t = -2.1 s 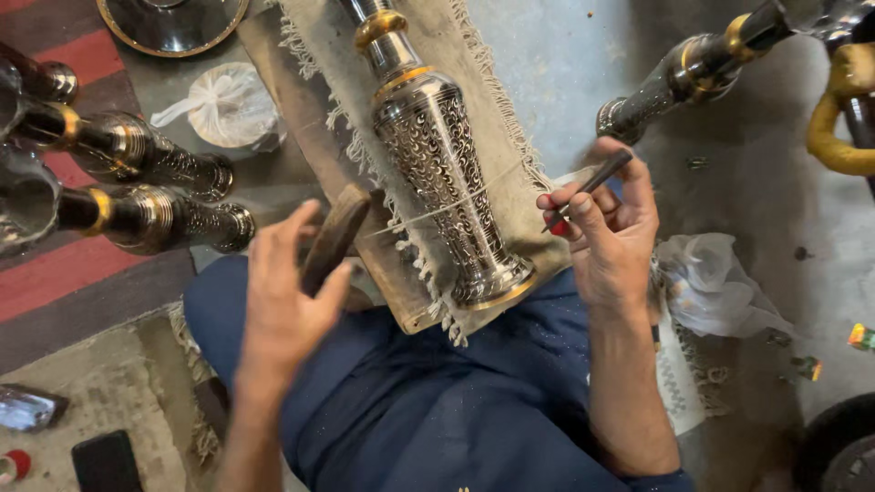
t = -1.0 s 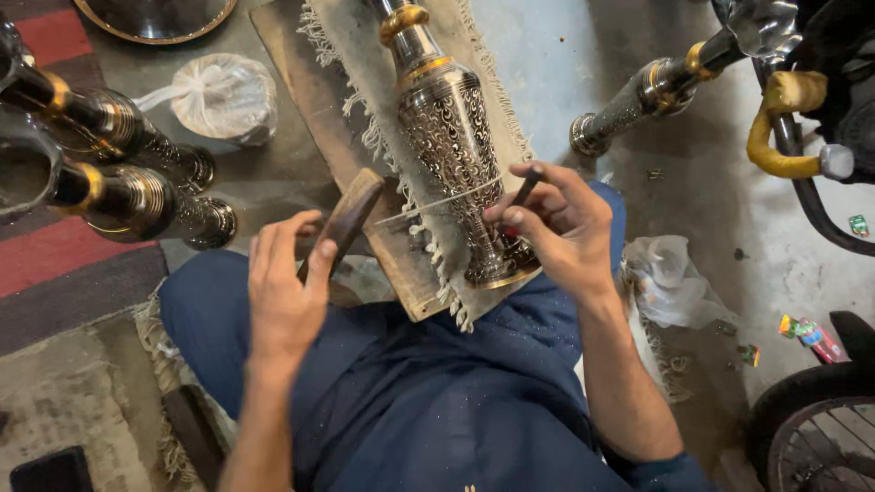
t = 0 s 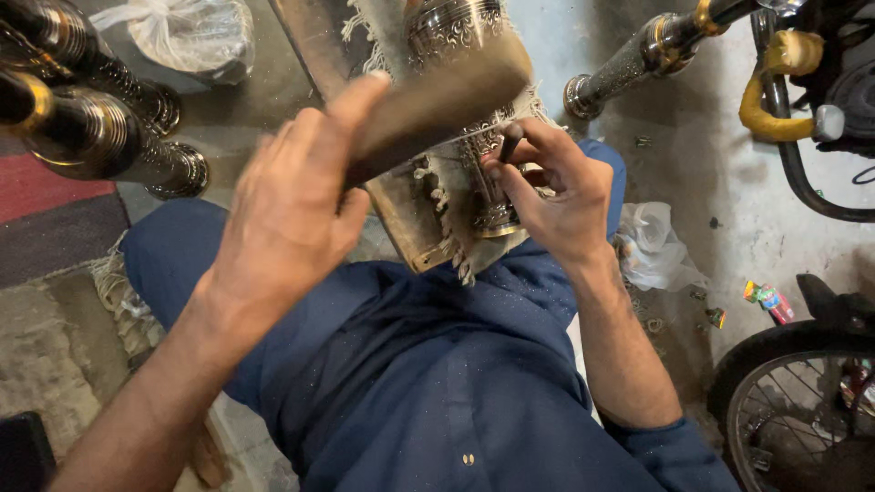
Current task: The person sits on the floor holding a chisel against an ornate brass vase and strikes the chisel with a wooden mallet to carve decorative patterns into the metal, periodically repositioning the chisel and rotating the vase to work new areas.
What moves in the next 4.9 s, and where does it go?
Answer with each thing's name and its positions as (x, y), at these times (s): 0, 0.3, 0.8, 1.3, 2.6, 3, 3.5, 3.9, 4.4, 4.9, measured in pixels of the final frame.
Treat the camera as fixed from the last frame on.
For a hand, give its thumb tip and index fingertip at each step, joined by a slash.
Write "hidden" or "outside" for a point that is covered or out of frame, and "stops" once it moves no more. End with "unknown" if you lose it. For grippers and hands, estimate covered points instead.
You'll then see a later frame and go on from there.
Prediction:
wooden mallet stick: (358, 148) (354, 149) (356, 148) (327, 141) (388, 137) (381, 107) (385, 107) (389, 95) (438, 72) (414, 70)
small metal chisel: (506, 150) (501, 157) (502, 158) (502, 164) (525, 152) (528, 155) (529, 158) stops
left hand: (346, 181)/(380, 86) (336, 178)/(370, 83) (326, 168)/(374, 91) (323, 160)/(368, 72) (388, 184)/(376, 82) (354, 124)/(438, 35) (366, 133)/(433, 28) (375, 140)/(434, 27) (383, 111)/(471, 23) (389, 87)/(473, 17)
right hand: (498, 166)/(511, 121) (494, 166)/(505, 123) (493, 175)/(504, 133) (498, 177)/(506, 131) (512, 171)/(531, 124) (510, 175)/(537, 123) (512, 178)/(536, 133) (514, 172)/(538, 129) stops

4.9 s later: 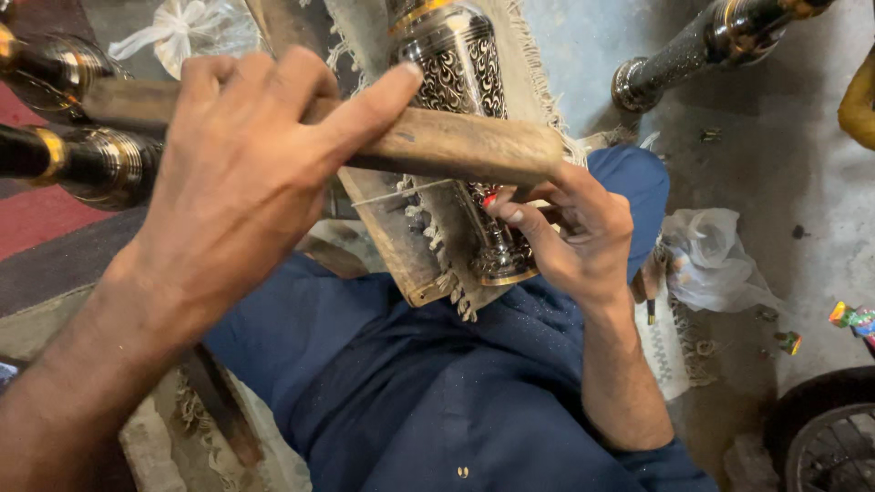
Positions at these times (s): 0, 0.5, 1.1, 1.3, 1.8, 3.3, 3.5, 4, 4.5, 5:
wooden mallet stick: (332, 130) (366, 108) (404, 100) (436, 69) (400, 98) (433, 24) (401, 71) (335, 224) (308, 246) (313, 238)
small metal chisel: (521, 194) (538, 177) (547, 172) (548, 170) (552, 173) (562, 160) (561, 158) (635, 141) (715, 163) (578, 179)
left hand: (326, 137)/(399, 64) (360, 129)/(442, 30) (375, 154)/(420, 33) (409, 152)/outside (374, 134)/(464, 28) (416, 62)/outside (377, 75)/outside (350, 242)/(337, 177) (586, 259)/(590, 245) (321, 211)/(336, 208)
right hand: (508, 204)/(521, 166) (519, 196)/(543, 143) (533, 191)/(552, 134) (532, 191)/(554, 136) (538, 191)/(569, 133) (547, 178)/(567, 127) (553, 175)/(568, 127) (634, 144)/(655, 102) (703, 165)/(739, 132) (565, 190)/(581, 145)

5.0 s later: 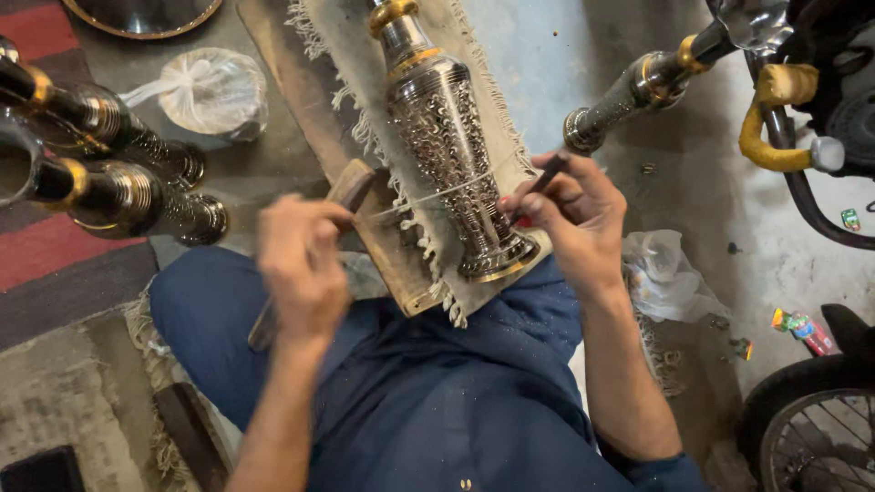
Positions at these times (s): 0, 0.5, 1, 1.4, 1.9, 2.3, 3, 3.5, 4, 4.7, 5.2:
wooden mallet stick: (314, 249) (311, 253) (333, 229) (331, 235) (312, 233) (304, 223) (319, 203) (360, 202) (363, 191) (328, 179) (358, 158)
small metal chisel: (539, 186) (473, 209) (470, 213) (470, 219) (467, 221) (472, 218) (479, 210) (493, 201) (494, 201) (497, 200) (508, 188)
left hand: (327, 218)/(340, 215) (330, 282)/(307, 237) (310, 266)/(300, 190) (305, 258)/(312, 198) (286, 236)/(317, 185) (279, 221)/(317, 173) (305, 214)/(340, 161) (361, 243)/(334, 176) (336, 227)/(358, 134) (311, 179)/(376, 120) (333, 178)/(382, 94)
right hand: (529, 196)/(538, 159) (470, 220)/(472, 183) (464, 225)/(471, 193) (467, 224)/(474, 191) (462, 227)/(466, 193) (468, 226)/(471, 191) (475, 224)/(482, 189) (485, 215)/(494, 178) (484, 217)/(498, 176) (486, 215)/(496, 178) (493, 207)/(508, 165)

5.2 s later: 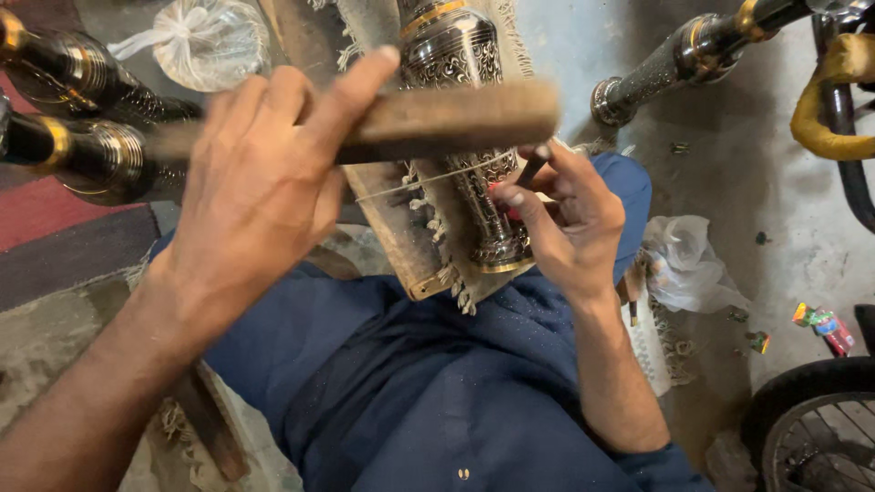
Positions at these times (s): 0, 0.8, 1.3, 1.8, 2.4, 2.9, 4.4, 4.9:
wooden mallet stick: (358, 130) (397, 137) (412, 96) (395, 98) (402, 78) (497, 39) (339, 265) (378, 265)
small metal chisel: (529, 171) (542, 167) (542, 170) (542, 171) (540, 172) (549, 160) (494, 159) (497, 165)
left hand: (328, 153)/(386, 54) (394, 194)/(380, 100) (365, 136)/(453, 29) (365, 107)/(460, 33) (373, 89)/(474, 17) (447, 111)/outside (410, 262)/(373, 221) (394, 295)/(355, 239)
right hand: (510, 191)/(532, 144) (528, 186)/(548, 139) (524, 190)/(556, 140) (527, 190)/(555, 137) (530, 186)/(545, 139) (533, 180)/(552, 134) (509, 180)/(482, 128) (508, 185)/(485, 136)

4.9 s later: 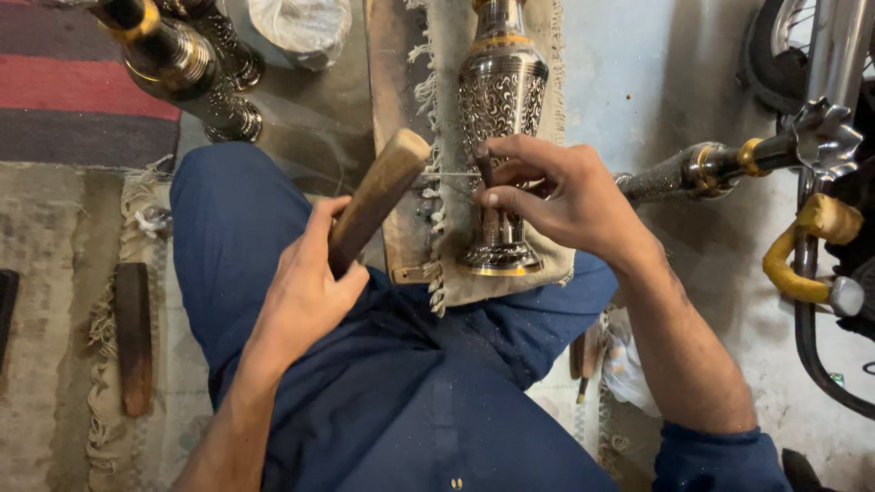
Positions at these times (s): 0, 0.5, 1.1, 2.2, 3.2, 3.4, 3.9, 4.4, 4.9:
wooden mallet stick: (355, 230) (361, 182) (350, 170) (365, 156) (376, 142) (381, 134) (379, 168) (402, 150) (418, 130)
small metal chisel: (487, 175) (479, 174) (484, 168) (486, 165) (492, 167) (494, 168) (518, 170) stops
left hand: (358, 262)/(345, 199) (358, 220)/(351, 133) (356, 209)/(337, 131) (345, 192)/(371, 115) (357, 187)/(373, 116) (363, 181)/(378, 100) (392, 208)/(379, 157) (381, 188)/(414, 97) (395, 181)/(421, 89)
right hand: (490, 195)/(485, 148) (491, 199)/(481, 151) (490, 192)/(490, 141) (492, 188)/(495, 139) (498, 192)/(492, 143) (502, 194)/(498, 148) (518, 193)/(515, 144) stops

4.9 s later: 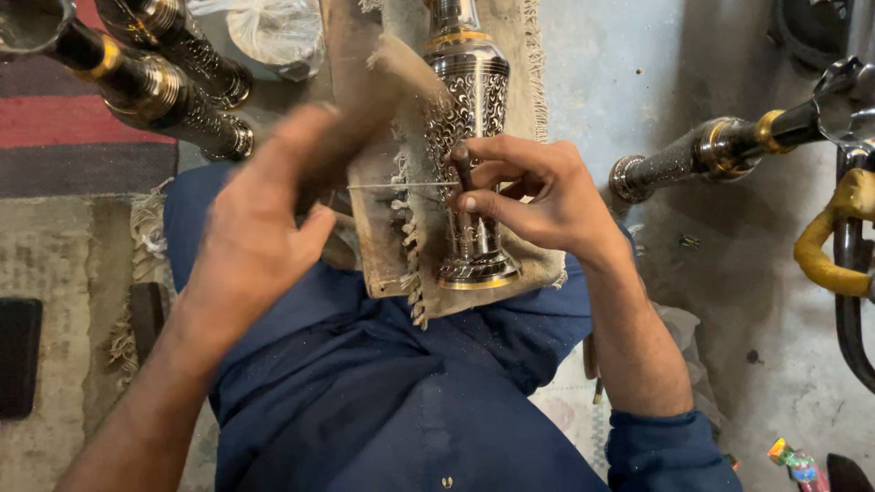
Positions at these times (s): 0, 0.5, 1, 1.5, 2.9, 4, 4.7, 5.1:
wooden mallet stick: (335, 153) (331, 161) (313, 143) (311, 175) (363, 155) (354, 149) (357, 142) (351, 189)
small metal chisel: (463, 175) (466, 178) (468, 180) (474, 184) (493, 178) (497, 175) (503, 178) (497, 187)
left hand: (325, 207)/(320, 112) (307, 197)/(335, 111) (312, 198)/(344, 115) (329, 212)/(295, 119) (346, 205)/(379, 107) (324, 173)/(380, 93) (361, 192)/(351, 79) (325, 220)/(365, 140)
right hand: (467, 202)/(463, 150) (472, 204)/(465, 152) (477, 202)/(465, 149) (480, 204)/(468, 151) (494, 201)/(489, 147) (499, 201)/(490, 156) (502, 202)/(493, 156) (509, 203)/(502, 165)

